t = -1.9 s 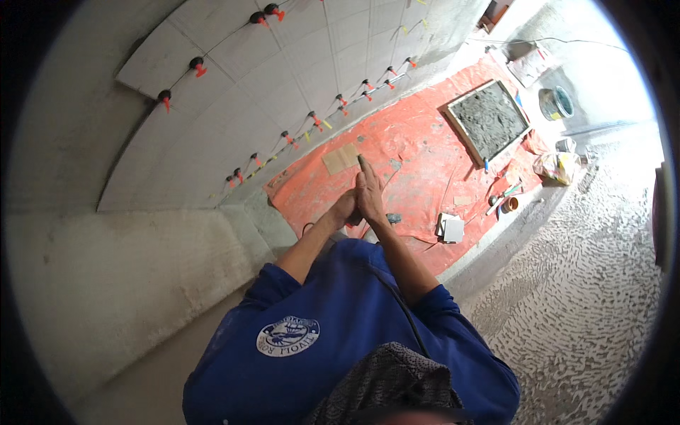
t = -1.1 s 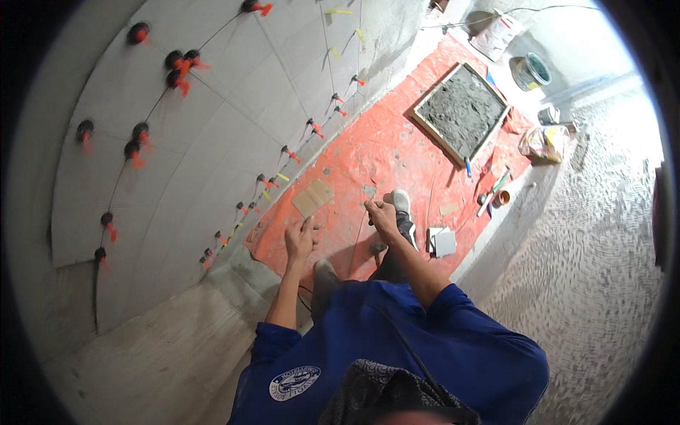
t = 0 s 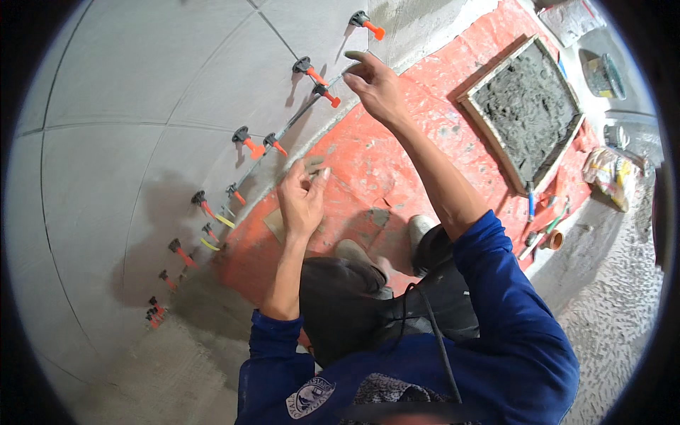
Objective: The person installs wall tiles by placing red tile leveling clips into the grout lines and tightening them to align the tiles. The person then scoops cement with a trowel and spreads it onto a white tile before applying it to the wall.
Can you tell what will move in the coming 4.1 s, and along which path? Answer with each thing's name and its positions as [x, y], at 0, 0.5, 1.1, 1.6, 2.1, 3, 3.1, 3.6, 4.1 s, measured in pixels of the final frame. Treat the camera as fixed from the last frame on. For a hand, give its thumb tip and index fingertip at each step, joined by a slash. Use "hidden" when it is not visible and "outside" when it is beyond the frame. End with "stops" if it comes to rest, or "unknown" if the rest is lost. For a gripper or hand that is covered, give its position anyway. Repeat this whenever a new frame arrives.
red and black tile leveling clip: [365, 24] [365, 24] [356, 18] [357, 20] [352, 17] [349, 13] stops
left hand: [325, 168]/[323, 169] [257, 86]/[237, 93] [255, 84]/[232, 92] [253, 76]/[238, 88] [259, 79]/[244, 80] [259, 72]/[243, 81] [258, 71]/[244, 79] [260, 69]/[244, 77] [261, 71]/[249, 71]
right hand: [347, 66]/[347, 69] [313, 47]/[325, 57] [350, 19]/[348, 30] [359, 17]/[359, 30] [351, 21]/[356, 31] [351, 11]/[364, 14] [352, 11]/[362, 15] [343, 22]/[363, 10] [341, 13]/[357, 7]

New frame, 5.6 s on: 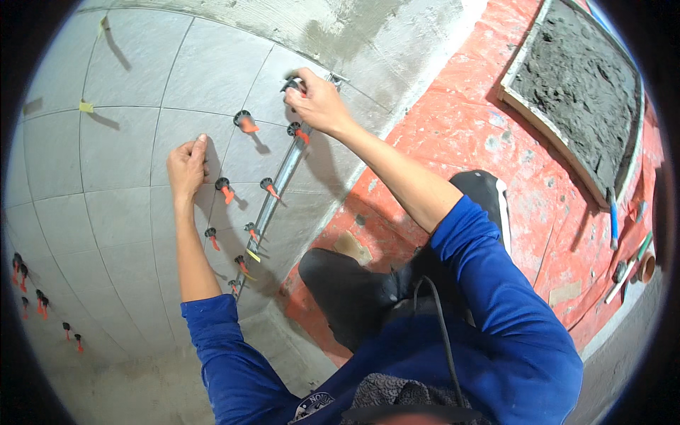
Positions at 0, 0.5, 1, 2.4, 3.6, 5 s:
red and black tile leveling clip: [293, 85] [267, 117] [274, 156] [313, 256] [312, 315] [326, 277]
red and black tile leveling clip: [245, 122] [245, 122] [246, 120] [228, 188] [227, 183] [311, 270]
left hand: [203, 136]/[205, 157] [221, 144]/[226, 154] [241, 123]/[259, 118] [294, 242]/[303, 238] [296, 303]/[299, 299] [302, 260]/[312, 262]
right hand: [289, 94]/[293, 78] [252, 132]/[264, 119] [260, 124]/[271, 116] [232, 179]/[238, 190] [237, 187]/[254, 175] [316, 126]/[329, 117]

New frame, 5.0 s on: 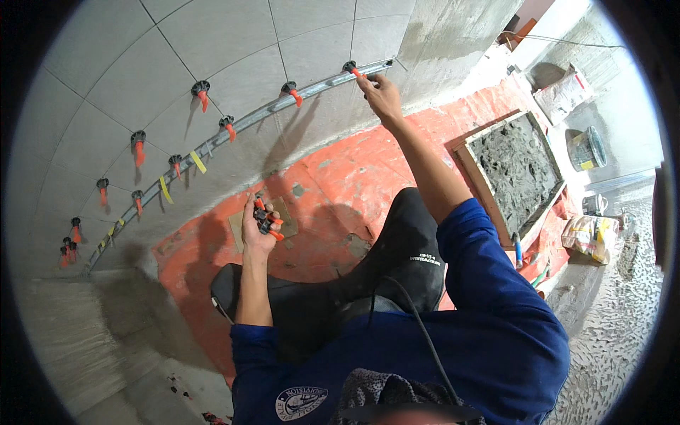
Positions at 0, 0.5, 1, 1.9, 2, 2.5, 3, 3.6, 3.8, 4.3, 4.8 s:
red and black tile leveling clip: [269, 226] [271, 228] [267, 231] [263, 236] [265, 236] [260, 225] [273, 216] [265, 242] stops
red and black tile leveling clip: [353, 70] [352, 69] [352, 68] [355, 72] [357, 71] [375, 69] [277, 193] hidden hidden hidden hidden
left hand: [248, 197]/[259, 202] [255, 197]/[265, 202] [249, 199]/[260, 206] [245, 206]/[256, 207] [246, 206]/[257, 207] [243, 187]/[247, 189] [271, 175]/[274, 173] [252, 211]/[255, 209] stops
right hand: [361, 79]/[365, 82] [352, 72]/[361, 81] [359, 75]/[363, 77] [357, 70]/[358, 79] [362, 69]/[360, 79] [370, 79]/[368, 84] [290, 192]/[294, 185] [294, 87]/[293, 101] [294, 88]/[295, 99] [301, 89]/[295, 100] [296, 93]/[300, 101]

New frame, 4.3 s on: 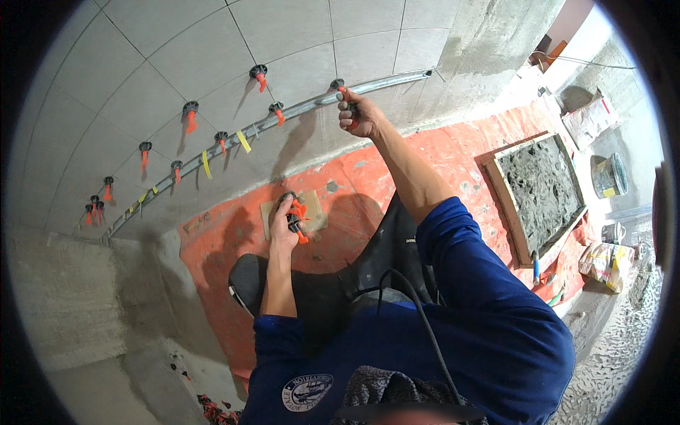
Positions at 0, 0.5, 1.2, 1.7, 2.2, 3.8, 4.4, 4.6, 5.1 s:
red and black tile leveling clip: [296, 227] [297, 227] [299, 223] [296, 213] [273, 224] hidden hidden hidden hidden
red and black tile leveling clip: [339, 87] [339, 88] [291, 199] hidden hidden hidden hidden hidden hidden
left hand: [287, 197]/[289, 196] [287, 196]/[290, 196] [277, 188]/[291, 180] [266, 182]/[277, 176] [237, 200]/[245, 193] [291, 213]/[287, 203] [315, 210]/[314, 201] [316, 211]/[315, 203] [271, 228]/[271, 225]
right hand: [347, 88]/[341, 97] [343, 91]/[346, 99] [304, 188]/[307, 192] [274, 167]/[276, 165] [240, 204]/[239, 183] [286, 115]/[302, 122] [287, 112]/[302, 120] [286, 112]/[296, 124] [285, 116]/[298, 125]

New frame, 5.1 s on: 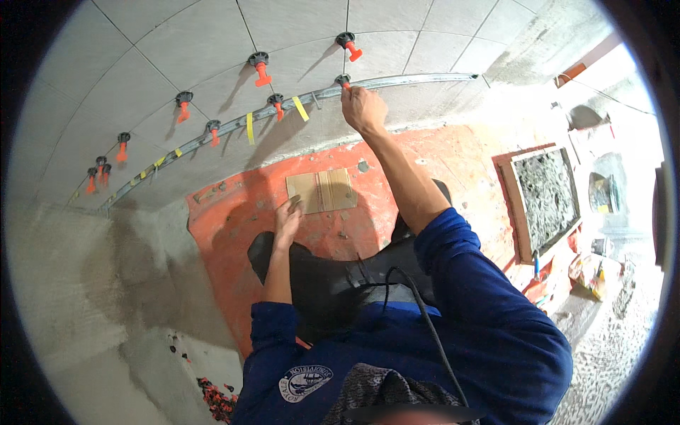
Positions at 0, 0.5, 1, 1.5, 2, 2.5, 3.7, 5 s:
red and black tile leveling clip: [344, 83] [342, 83] [350, 84] [304, 178] [288, 195] [276, 200] [271, 201] [245, 231]
red and black tile leveling clip: [348, 46] [348, 46] [348, 46] [348, 46] [349, 43] [351, 42] [355, 47] [244, 205]
left hand: [302, 204]/[300, 200] [279, 226]/[274, 222] [278, 228]/[272, 220] [289, 170]/[293, 163] [286, 176]/[289, 173] [273, 182]/[275, 181] [270, 183]/[272, 182] [230, 199]/[238, 200]
right hand: [344, 89]/[352, 101] [343, 89]/[333, 107] [349, 93]/[357, 105] [316, 157]/[326, 157] [351, 45]/[363, 62] [359, 42]/[364, 56] [360, 54]/[372, 67] [256, 89]/[271, 78]

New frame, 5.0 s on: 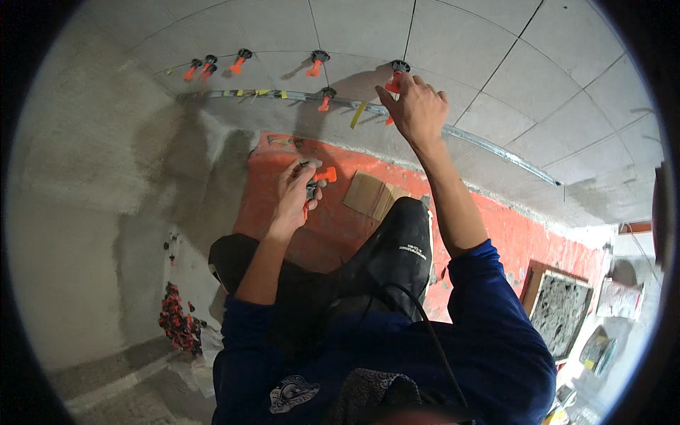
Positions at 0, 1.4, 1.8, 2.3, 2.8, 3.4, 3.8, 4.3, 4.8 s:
red and black tile leveling clip: [309, 195] [323, 185] [312, 179] [259, 180] [229, 198] [252, 182] [253, 176] [256, 179] [244, 174]
red and black tile leveling clip: [397, 76] [326, 176] hidden hidden hidden hidden hidden hidden hidden
red and black tile leveling clip: [390, 120] [398, 110] [403, 111] [395, 109] [395, 109] [398, 107] [406, 126] [267, 165] [248, 149]
left hand: [311, 162]/[316, 166] [334, 164]/[338, 170] [320, 159]/[324, 164] [269, 154]/[272, 160] [236, 168]/[238, 176] [263, 153]/[266, 160] [265, 152]/[269, 156] [262, 144]/[271, 157] [244, 137]/[256, 143]
right hand: [385, 88]/[402, 87] [406, 120]/[419, 129] [413, 116]/[409, 132] [405, 112]/[399, 120] [401, 114]/[390, 124] [402, 112]/[399, 123] [407, 134]/[410, 146] [282, 166]/[293, 163] [349, 97]/[346, 107]

